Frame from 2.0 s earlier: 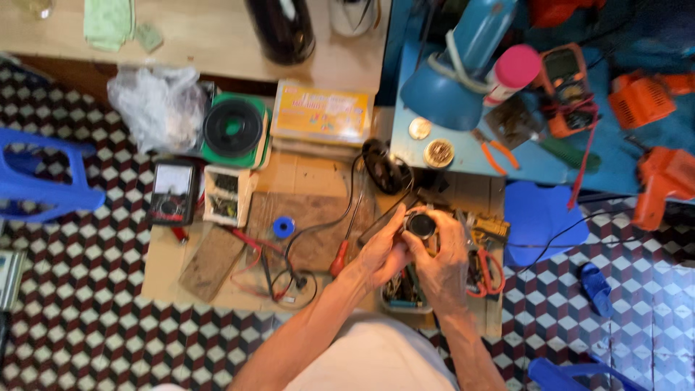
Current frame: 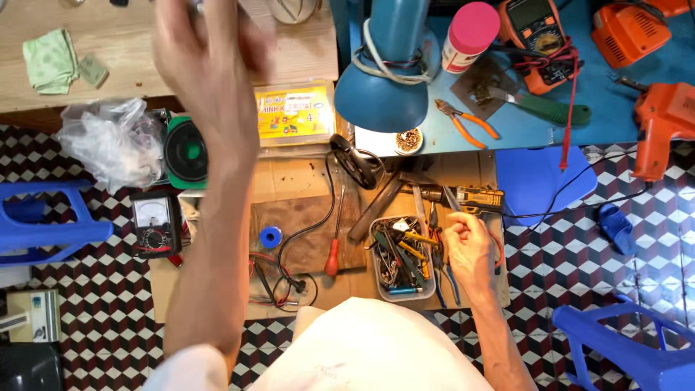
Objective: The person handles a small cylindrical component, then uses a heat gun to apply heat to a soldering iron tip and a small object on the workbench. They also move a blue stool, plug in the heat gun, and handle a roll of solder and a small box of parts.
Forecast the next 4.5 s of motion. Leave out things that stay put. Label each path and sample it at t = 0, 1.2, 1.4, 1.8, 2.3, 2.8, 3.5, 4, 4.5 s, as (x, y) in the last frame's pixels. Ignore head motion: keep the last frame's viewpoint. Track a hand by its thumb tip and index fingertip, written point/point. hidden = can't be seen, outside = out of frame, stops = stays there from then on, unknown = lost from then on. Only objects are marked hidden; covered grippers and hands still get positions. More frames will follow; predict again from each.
left hand: (226, 36)/(255, 76) (325, 246)/(330, 240) (327, 248)/(332, 252) (359, 266)/(356, 244) (363, 260)/(361, 254) (353, 261)/(355, 253) (274, 251)/(279, 250) (319, 237)/(319, 236) (319, 175)/(315, 166)
right hand: (445, 223)/(447, 212) (432, 273)/(435, 262) (443, 287)/(440, 285) (405, 286)/(421, 264) (405, 285)/(417, 270) (394, 288)/(398, 274) (393, 293)/(394, 284) (375, 288)/(374, 281) (380, 287)/(379, 280)

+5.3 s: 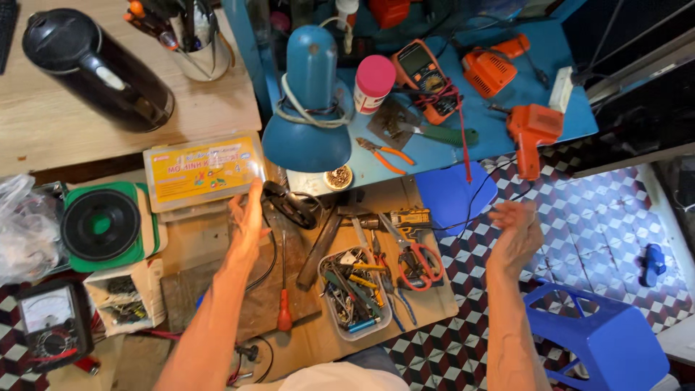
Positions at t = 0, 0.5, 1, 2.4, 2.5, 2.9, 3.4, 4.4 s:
orange soldering gun: (533, 130) (533, 130) (544, 124) (405, 202) (406, 205) (406, 210) (426, 211) (430, 291)
small round white flux lid: hidden hidden hidden (301, 215) (300, 217) (265, 252) (199, 309) hidden
left hand: (257, 184)/(244, 196) (268, 162)/(251, 174) (322, 152)/(312, 141) (319, 223)/(306, 205) (318, 225)/(304, 207) (282, 253)/(270, 244) (210, 300)/(204, 297) (240, 279)/(237, 277)
right hand: (525, 205)/(505, 207) (545, 142)/(564, 143) (554, 143)/(535, 159) (382, 220)/(405, 197) (383, 222)/(399, 203) (388, 226)/(398, 206) (395, 227)/(404, 211) (402, 309)/(406, 292)

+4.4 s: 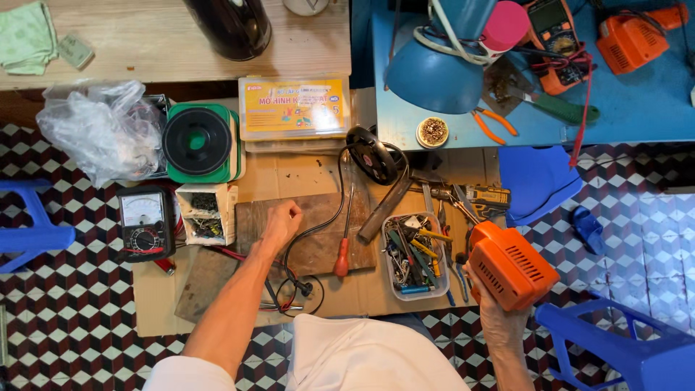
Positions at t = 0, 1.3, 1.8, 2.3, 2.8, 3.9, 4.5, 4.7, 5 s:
orange soldering gun: (508, 266) (529, 185) (512, 168) (508, 166) stops
left hand: (302, 212)/(299, 211) (425, 145)/(422, 154) stops
right hand: (469, 277)/(478, 262) (488, 192)/(495, 184) (475, 181)/(481, 173) (474, 178)/(477, 171) stops

